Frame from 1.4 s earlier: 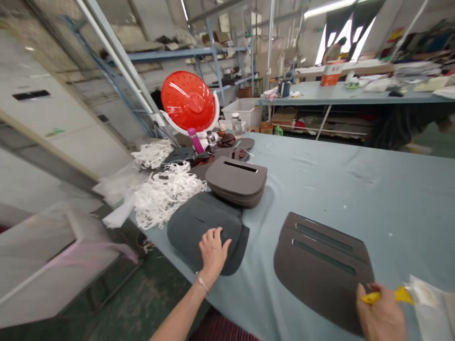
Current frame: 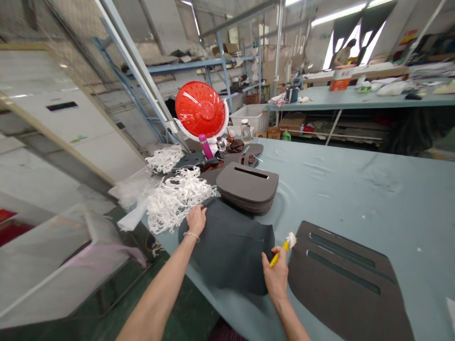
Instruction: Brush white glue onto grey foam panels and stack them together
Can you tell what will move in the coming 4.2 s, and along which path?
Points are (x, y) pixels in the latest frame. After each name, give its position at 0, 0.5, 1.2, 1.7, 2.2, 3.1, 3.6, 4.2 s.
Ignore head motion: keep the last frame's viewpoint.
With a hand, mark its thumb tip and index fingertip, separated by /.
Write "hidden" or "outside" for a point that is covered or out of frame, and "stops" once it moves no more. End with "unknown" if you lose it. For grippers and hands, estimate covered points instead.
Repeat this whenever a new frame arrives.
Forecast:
yellow glue brush: (282, 250) (292, 259) outside outside (314, 215) (247, 162) (252, 196) (249, 199)
dark green fabric piece: (233, 248) (240, 254) (347, 330) (353, 334) hidden hidden (267, 243) (267, 243)
left hand: (205, 209)/(202, 206) (221, 237)/(214, 237) (301, 273)/(299, 261) (297, 265)/(294, 253) (237, 196)/(237, 192) (227, 190)/(231, 184) (225, 188)/(230, 184) (217, 175)/(222, 173)
right hand: (266, 254)/(272, 252) (278, 262)/(283, 259) outside outside (305, 213)/(316, 212) (245, 159)/(250, 163) (253, 191)/(255, 197) (247, 193)/(253, 199)

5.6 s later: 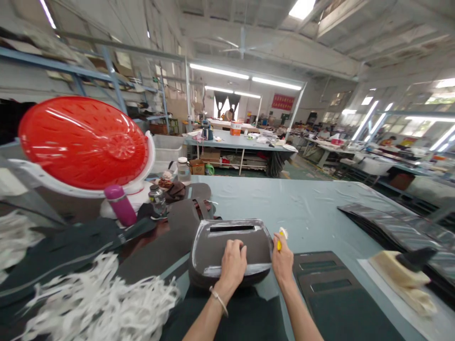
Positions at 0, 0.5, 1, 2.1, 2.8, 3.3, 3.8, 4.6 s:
yellow glue brush: (280, 241) (279, 247) (348, 297) (403, 314) (402, 312) (405, 314) (407, 311) (336, 333)
slotted grey foam panel: (232, 246) (241, 244) (288, 310) outside outside outside outside (379, 326)
dark green fabric piece: (231, 320) (231, 320) (231, 320) (231, 320) (231, 320) (231, 320) (231, 320) outside
left hand: (244, 246)/(245, 247) (254, 242)/(257, 235) (277, 293)/(277, 280) outside/(329, 335) outside/(327, 334) outside/(327, 335) outside/(336, 338) outside
right hand: (275, 238)/(273, 234) (271, 241)/(269, 244) (337, 291)/(340, 293) (395, 317)/(393, 315) (391, 314)/(391, 313) (393, 313)/(393, 314) (399, 316)/(395, 311) outside/(327, 334)

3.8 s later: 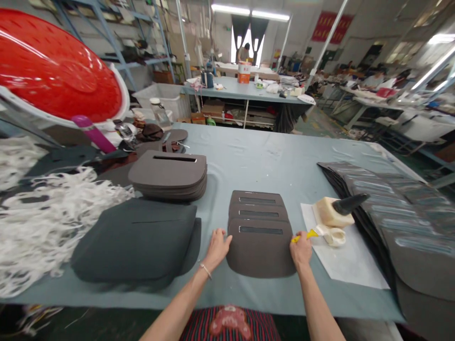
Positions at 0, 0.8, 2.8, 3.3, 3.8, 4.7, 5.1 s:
yellow glue brush: (307, 236) (214, 226) (363, 247) (360, 256) (230, 188) (181, 146) (181, 173)
slotted grey foam panel: (261, 247) (254, 224) stops
dark green fabric piece: (136, 239) (175, 242) (261, 252) stops
left hand: (229, 236)/(226, 234) (162, 236)/(157, 230) unknown
right hand: (297, 237)/(299, 235) (200, 232)/(209, 226) (362, 243)/(357, 243) (359, 254)/(354, 252) (214, 180)/(219, 181) (177, 142)/(181, 147) (180, 167)/(182, 173)

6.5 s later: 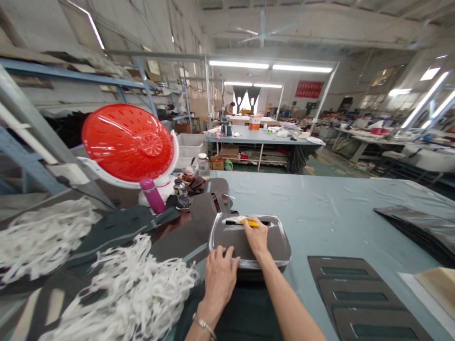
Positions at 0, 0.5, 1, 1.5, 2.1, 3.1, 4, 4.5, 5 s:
yellow glue brush: (246, 223) (305, 240) (321, 256) outside outside outside outside outside (401, 339)
slotted grey foam panel: (247, 240) (246, 240) (280, 260) (335, 340) outside outside outside outside outside
left hand: (236, 258)/(235, 248) (271, 236)/(269, 235) (301, 264)/(306, 260) (345, 335)/(339, 318) outside outside outside outside outside
right hand: (249, 220)/(248, 221) (296, 238)/(292, 232) (314, 252)/(312, 252) outside outside outside outside outside outside/(387, 329)

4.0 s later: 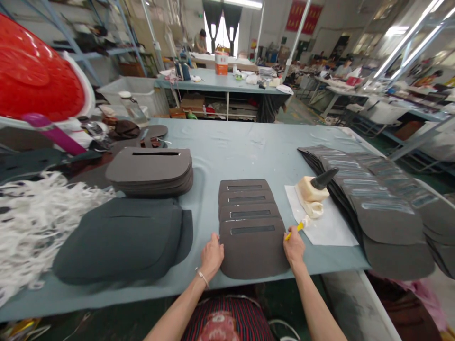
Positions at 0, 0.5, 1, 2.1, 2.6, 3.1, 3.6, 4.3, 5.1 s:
yellow glue brush: (297, 228) (297, 227) (226, 202) (283, 196) (281, 196) (270, 167) (274, 164) (274, 187) (190, 204)
overlapping glued grey foam panels: (245, 192) (245, 192) (245, 192) (246, 191) (246, 191) (242, 167) stops
slotted grey foam panel: (250, 212) (250, 212) (250, 212) (250, 214) (248, 213) (244, 183) (245, 180) stops
slotted grey foam panel: (254, 247) (253, 249) (234, 242) (252, 237) (249, 228) (244, 195) stops
dark green fabric piece: (121, 239) (121, 239) (121, 239) (121, 239) (121, 239) (121, 239) (121, 239) (121, 239) (142, 237)
left hand: (221, 245)/(219, 240) (211, 239)/(211, 237) (117, 228)/(123, 227) (222, 200)/(219, 198) (227, 215)/(228, 202) (226, 181)/(227, 172) (219, 177)/(216, 170) (229, 217)/(231, 206) (135, 231)/(130, 224)
right hand: (287, 234)/(290, 231) (284, 228)/(288, 227) (221, 206)/(226, 201) (270, 199)/(276, 196) (269, 199)/(272, 199) (261, 171)/(263, 171) (264, 167)/(266, 168) (262, 191)/(264, 190) (173, 216)/(182, 216)

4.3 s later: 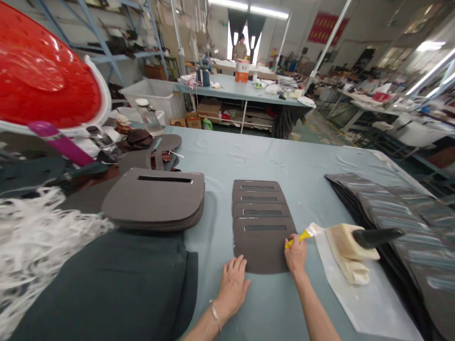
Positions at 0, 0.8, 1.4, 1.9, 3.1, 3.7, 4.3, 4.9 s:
yellow glue brush: (302, 237) (196, 270) (190, 283) (233, 275) (309, 245) (89, 192) (164, 165) (160, 220)
dark green fabric piece: (110, 286) (133, 292) (140, 298) (162, 297) (270, 277) hidden hidden (137, 294)
left hand: (245, 280)/(247, 261) (114, 323)/(109, 306) (67, 309)/(44, 304) (104, 289)/(102, 292) (230, 263)/(230, 250) (133, 222)/(130, 208) (128, 220)/(129, 206) (109, 215)/(122, 206)
right hand: (286, 239)/(288, 238) (172, 291)/(184, 285) (168, 297)/(180, 288) (217, 287)/(219, 285) (294, 239)/(296, 232) (81, 193)/(93, 192) (161, 162)/(165, 172) (152, 216)/(158, 221)

